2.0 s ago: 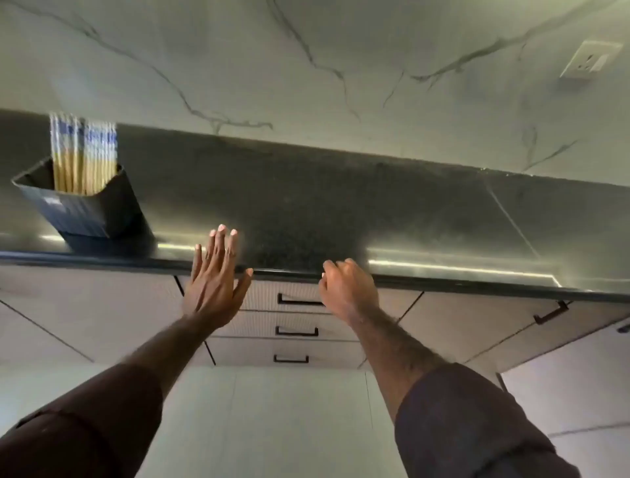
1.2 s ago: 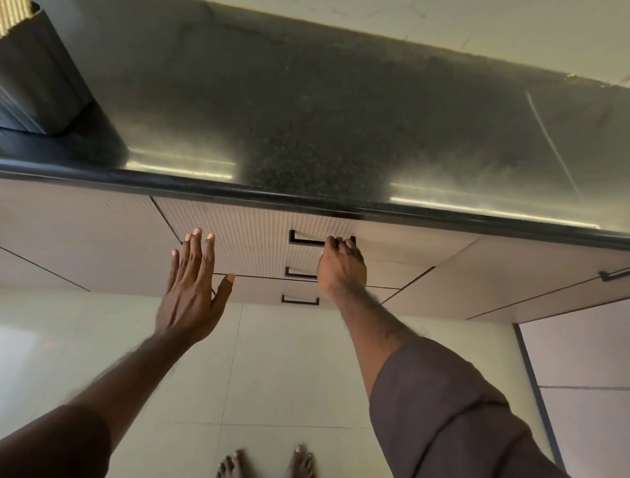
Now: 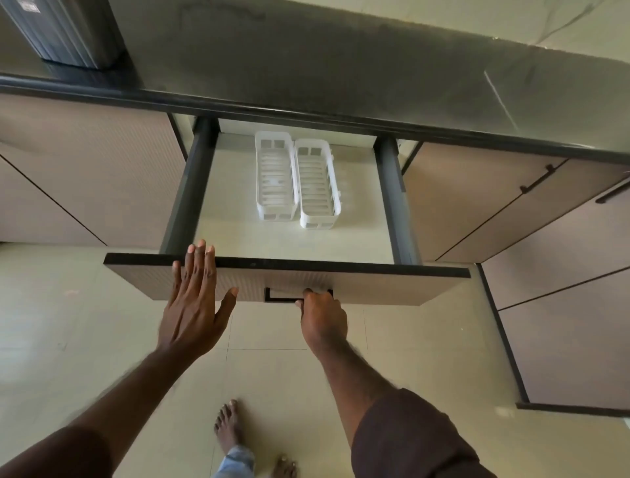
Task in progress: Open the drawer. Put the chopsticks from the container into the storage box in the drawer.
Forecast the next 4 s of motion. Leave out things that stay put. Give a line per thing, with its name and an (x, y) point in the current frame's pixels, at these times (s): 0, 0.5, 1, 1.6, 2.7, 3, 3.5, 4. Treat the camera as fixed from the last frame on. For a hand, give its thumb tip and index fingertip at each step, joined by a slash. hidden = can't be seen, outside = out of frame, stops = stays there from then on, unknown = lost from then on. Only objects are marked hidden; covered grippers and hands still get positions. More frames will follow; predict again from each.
kitchen drawer with black handle: (293, 217) (294, 225) (325, 217) stops
left hand: (234, 286)/(210, 247) (230, 318)/(206, 273) (181, 239)/(141, 169) outside outside outside outside outside
right hand: (298, 298)/(306, 296) (292, 326)/(303, 323) (230, 209)/(253, 207) outside outside outside outside outside

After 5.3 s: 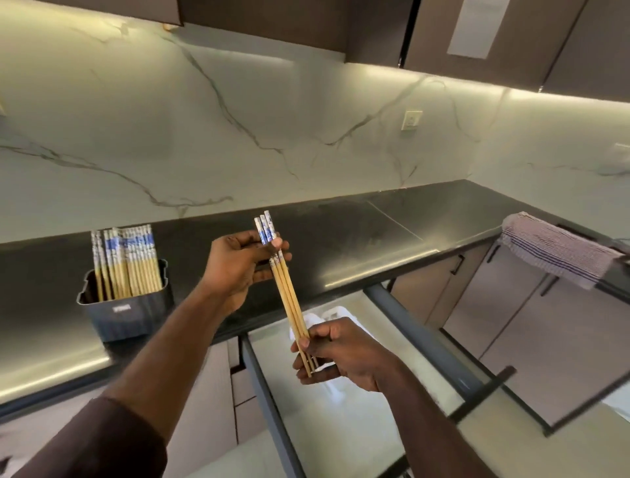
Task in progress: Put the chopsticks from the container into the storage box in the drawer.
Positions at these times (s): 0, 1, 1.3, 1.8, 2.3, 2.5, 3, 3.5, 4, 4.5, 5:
bunch of blue-patterned wooden chopsticks: (287, 293) (342, 359) (327, 356) (320, 370) (318, 374) (318, 370) stops
left hand: (277, 243)/(278, 238) (332, 339)/(324, 338) (324, 340)/(310, 334) (331, 358)/(320, 343) (332, 362)/(323, 355) (333, 358)/(325, 352) (330, 304)/(327, 294) (259, 262)/(249, 247) (105, 248)/(98, 237) (102, 248)/(92, 238) (101, 248)/(98, 240)
right hand: (301, 342)/(293, 348) (360, 371)/(359, 375) (340, 364)/(342, 368) (328, 380)/(336, 374) (333, 370)/(337, 368) (337, 358)/(341, 360) (338, 309)/(341, 307) (267, 262)/(269, 265) (121, 260)/(118, 257) (101, 272)/(101, 264) (106, 276)/(109, 269)

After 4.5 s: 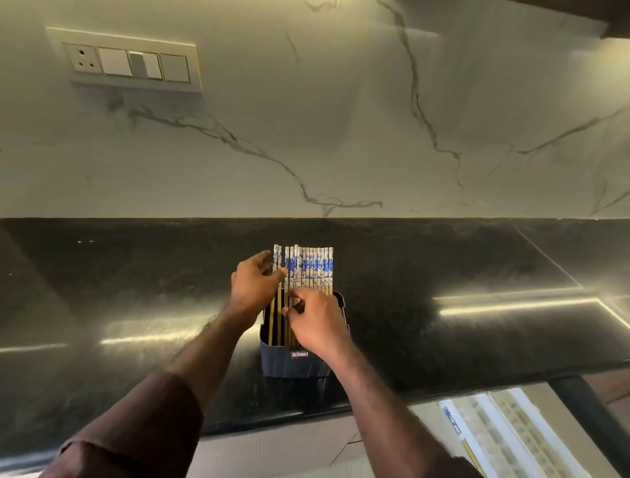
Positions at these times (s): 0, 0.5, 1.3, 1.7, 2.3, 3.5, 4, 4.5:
bunch of blue-patterned wooden chopsticks: (277, 296) (277, 295) (325, 260) (466, 346) outside (482, 462) (481, 465) (475, 465)
left hand: (283, 270)/(271, 251) (281, 268)/(278, 257) (328, 215)/(327, 198) (503, 315)/(496, 300) (627, 453)/(625, 450) (498, 446)/(481, 412) (494, 453)/(485, 420) (496, 458)/(481, 436)
right hand: (284, 305)/(282, 292) (284, 307)/(284, 294) (335, 308)/(323, 321) (494, 420)/(479, 432) outside outside outside outside/(526, 475)

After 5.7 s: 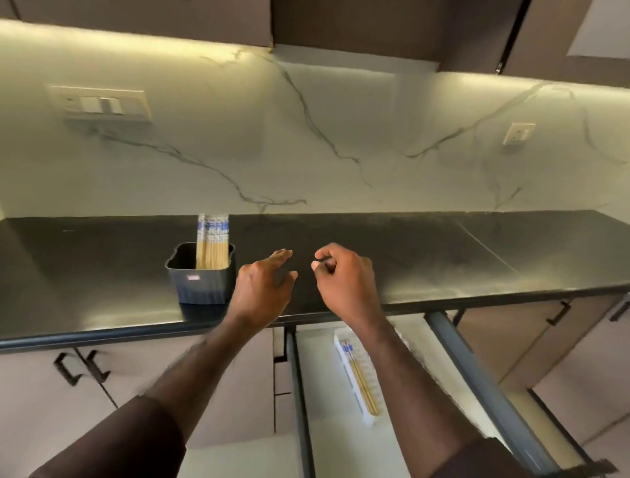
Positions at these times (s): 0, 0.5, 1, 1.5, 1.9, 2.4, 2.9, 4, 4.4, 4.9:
bunch of blue-patterned wooden chopsticks: hidden hidden (192, 239) (198, 245) (195, 244) (183, 225) (191, 198) (392, 353) (386, 376) (374, 373)
left hand: (293, 272)/(287, 247) (195, 238)/(194, 220) (189, 235)/(194, 222) (200, 231)/(192, 218) (201, 232)/(200, 224) (188, 206)/(185, 195) (191, 172)/(190, 163) (392, 328)/(391, 326) (382, 366)/(378, 360) (374, 363)/(367, 354)
right hand: (315, 262)/(314, 257) (203, 239)/(205, 231) (193, 244)/(197, 240) (199, 246)/(200, 242) (198, 247)/(200, 242) (187, 236)/(187, 235) (197, 239)/(194, 239) (404, 400)/(399, 401) (396, 400)/(395, 404) (381, 391)/(382, 394)

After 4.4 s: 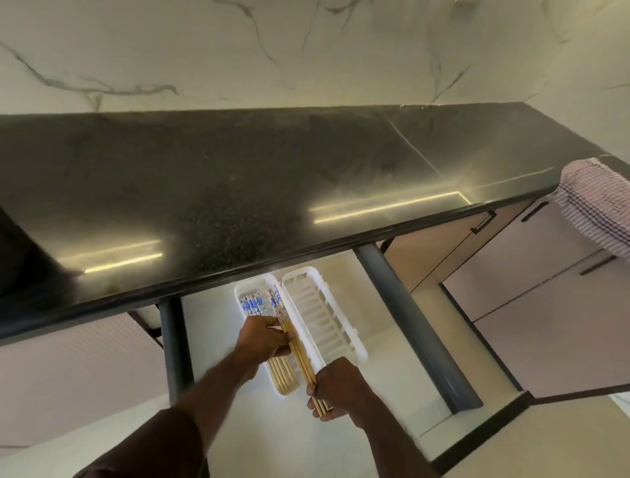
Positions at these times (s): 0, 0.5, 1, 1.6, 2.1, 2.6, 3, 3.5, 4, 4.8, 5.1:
bunch of blue-patterned wooden chopsticks: (298, 350) (287, 336) (279, 338) (280, 339) (288, 343) hidden hidden hidden hidden hidden hidden
left hand: (294, 336)/(289, 327) (287, 323)/(279, 310) (284, 326)/(281, 303) (287, 331)/(282, 304) (296, 330)/(291, 298) (300, 349)/(289, 295) (73, 317)/(30, 222) outside outside outside outside
right hand: (310, 381)/(310, 386) (296, 360)/(297, 361) (289, 362)/(292, 361) (287, 361)/(291, 349) (301, 344)/(312, 332) (306, 362)/(324, 324) (111, 314)/(132, 283) outside outside outside outside

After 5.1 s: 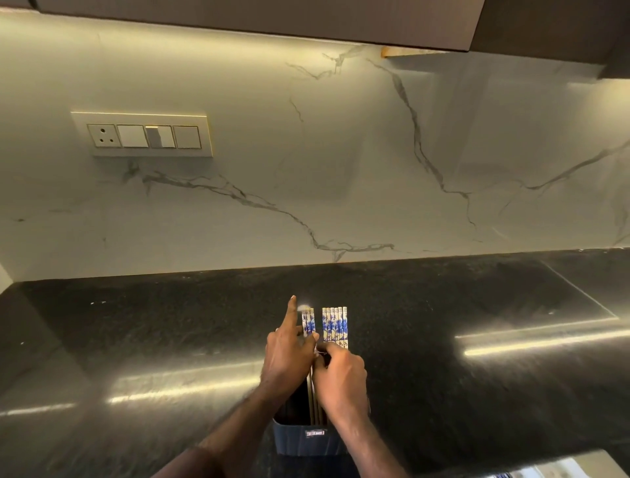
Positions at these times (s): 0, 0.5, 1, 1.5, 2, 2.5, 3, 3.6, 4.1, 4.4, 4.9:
bunch of blue-patterned wooden chopsticks: (311, 363) (300, 359) (322, 308) (484, 403) outside outside outside outside outside outside outside
left hand: (311, 335)/(291, 293) (316, 326)/(317, 316) (338, 268)/(338, 256) (526, 339)/(514, 323) outside outside outside outside outside outside outside
right hand: (318, 347)/(314, 335) (307, 348)/(303, 340) (310, 355)/(307, 343) (454, 458)/(443, 448) outside outside outside outside outside outside outside

